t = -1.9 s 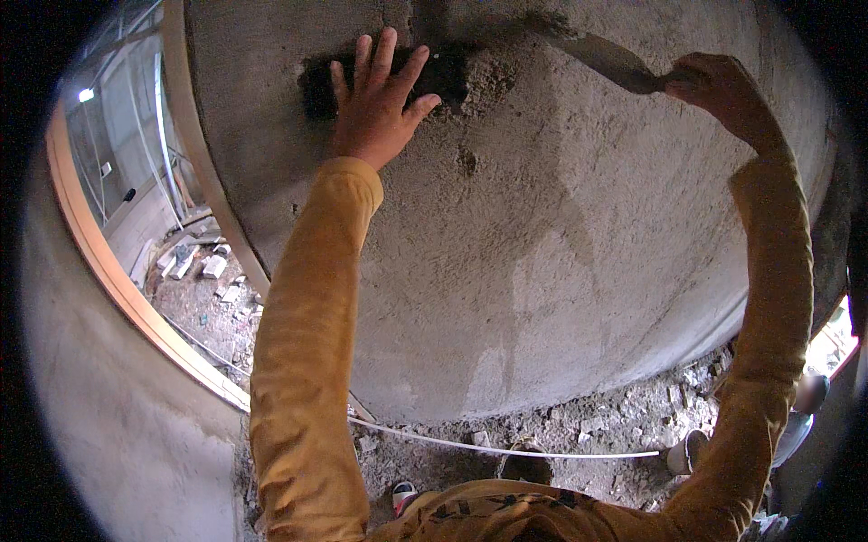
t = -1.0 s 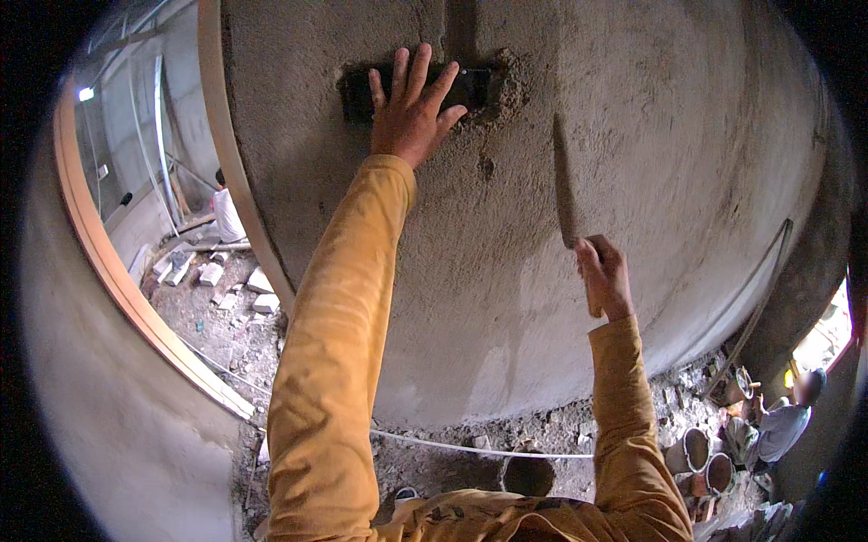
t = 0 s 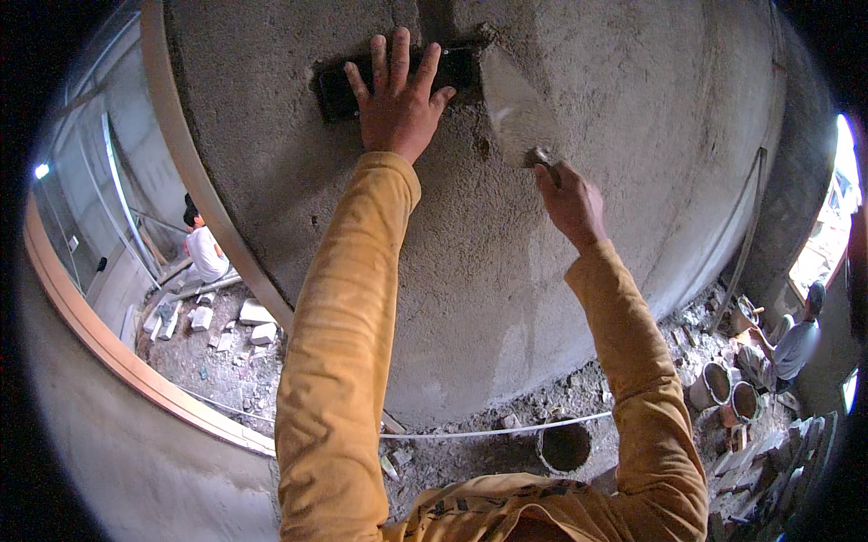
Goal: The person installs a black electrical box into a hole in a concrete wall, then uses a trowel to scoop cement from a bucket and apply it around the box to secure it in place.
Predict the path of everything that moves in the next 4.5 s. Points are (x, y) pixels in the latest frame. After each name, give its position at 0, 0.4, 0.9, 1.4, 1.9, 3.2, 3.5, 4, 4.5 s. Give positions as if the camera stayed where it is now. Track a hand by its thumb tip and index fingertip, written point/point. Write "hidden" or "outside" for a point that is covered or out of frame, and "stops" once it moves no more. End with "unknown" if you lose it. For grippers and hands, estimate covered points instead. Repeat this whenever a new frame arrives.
metal trowel with wooden handle: (529, 133) (548, 231) (537, 233) (503, 305) (579, 426) (577, 473) (573, 460) (563, 464) (551, 467)
left hand: (453, 90)/(439, 45) (447, 88)/(437, 44) (341, 119)/(314, 86) (337, 128)/(315, 86) (333, 135)/(302, 95) (429, 518)/(425, 510) (363, 529)/(354, 524) (387, 524)/(378, 523) (390, 521)/(381, 518)
right hand: (540, 175)/(554, 183) (555, 260)/(566, 269) (545, 279)/(549, 287) (504, 340)/(504, 350) (574, 448)/(578, 450) (576, 483)/(578, 485) (567, 469)/(567, 473) (567, 472)/(568, 475) (556, 483)/(558, 484)

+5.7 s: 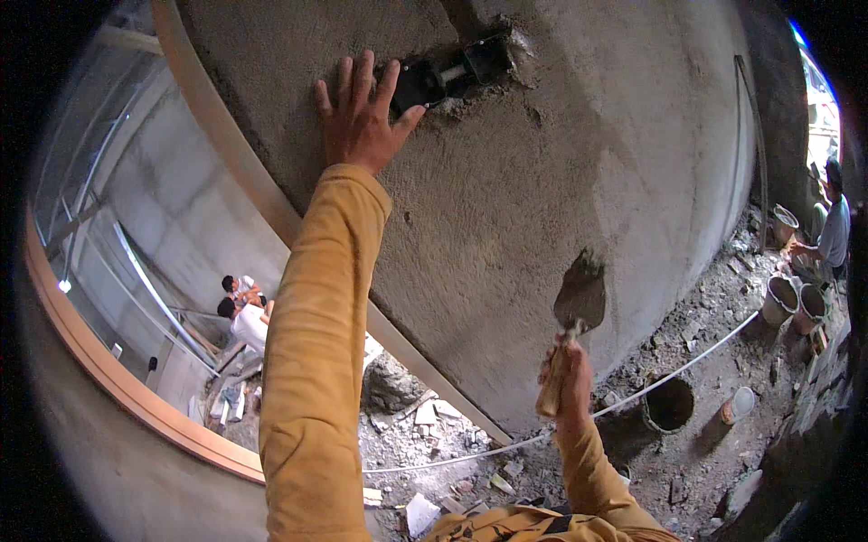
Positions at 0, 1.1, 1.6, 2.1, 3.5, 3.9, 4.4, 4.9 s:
metal trowel with wooden handle: (578, 312) (507, 202) (580, 294) (683, 424) (661, 405) (661, 303) (529, 116) (573, 226)
left hand: (420, 105)/(397, 59) (424, 97)/(401, 55) (423, 82)/(403, 43) (427, 213)/(420, 184) (396, 249)/(383, 223) (421, 104)/(387, 57) (434, 93)/(403, 53) (437, 93)/(406, 53)
right hand: (576, 345)/(560, 340) (462, 259)/(468, 256) (568, 341)/(567, 339) (684, 438)/(687, 444) (659, 434)/(656, 436) (647, 342)/(639, 326) (487, 174)/(508, 156) (549, 279)/(548, 275)

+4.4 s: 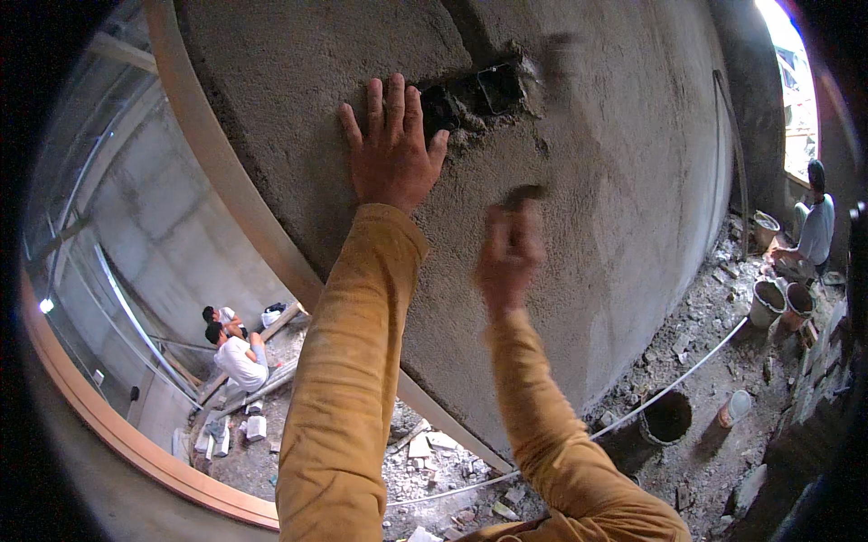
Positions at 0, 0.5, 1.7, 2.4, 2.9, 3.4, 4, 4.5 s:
metal trowel with wooden handle: (540, 156) (577, 261) (655, 443) (669, 434) (675, 359) (505, 167) (581, 201) (509, 89)
left hand: (443, 131)/(413, 87) (446, 130)/(416, 87) (460, 330)/(456, 305) (453, 320)/(447, 291) (452, 183)/(420, 125) (433, 135)/(407, 90) (416, 148)/(391, 101) (424, 151)/(391, 104)
right hand: (499, 215)/(519, 197) (556, 316)/(553, 311) (656, 450)/(658, 454) (673, 452)/(672, 459) (659, 397)/(655, 380) (477, 237)/(499, 213) (614, 242)/(617, 237) (560, 88)/(559, 74)

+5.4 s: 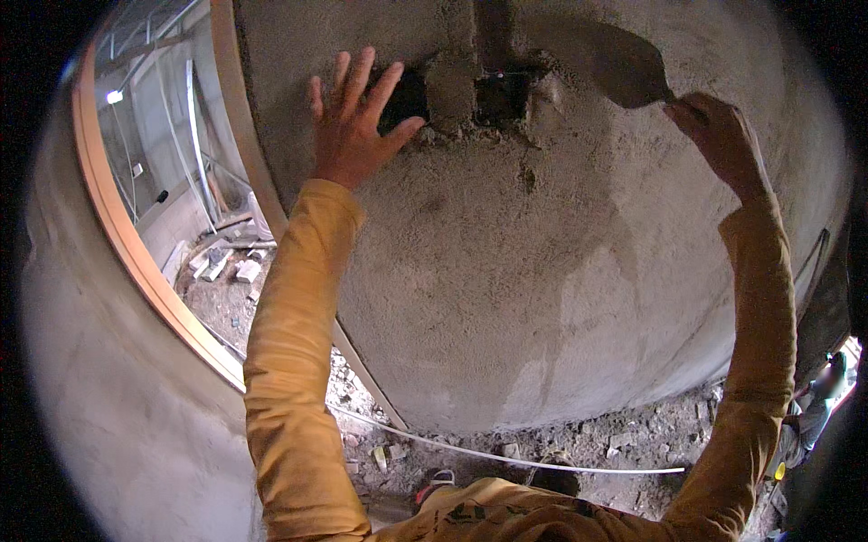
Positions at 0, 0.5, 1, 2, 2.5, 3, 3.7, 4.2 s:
metal trowel with wooden handle: (637, 76) (667, 167) (606, 101) (622, 106) (619, 173) (567, 116) (602, 21) (635, 413)
left hand: (419, 122)/(402, 67) (487, 119)/(492, 67) (484, 119)/(489, 69) (484, 120)/(487, 67) (356, 176)/(315, 145) (369, 346)/(344, 322) (362, 489)/(349, 479) (350, 456)/(341, 443)
right hand: (669, 107)/(682, 113) (693, 211)/(699, 211) (652, 129)/(664, 119) (662, 140)/(669, 142) (651, 218)/(657, 227) (605, 160)/(627, 169) (637, 70)/(655, 62) (624, 445)/(629, 456)

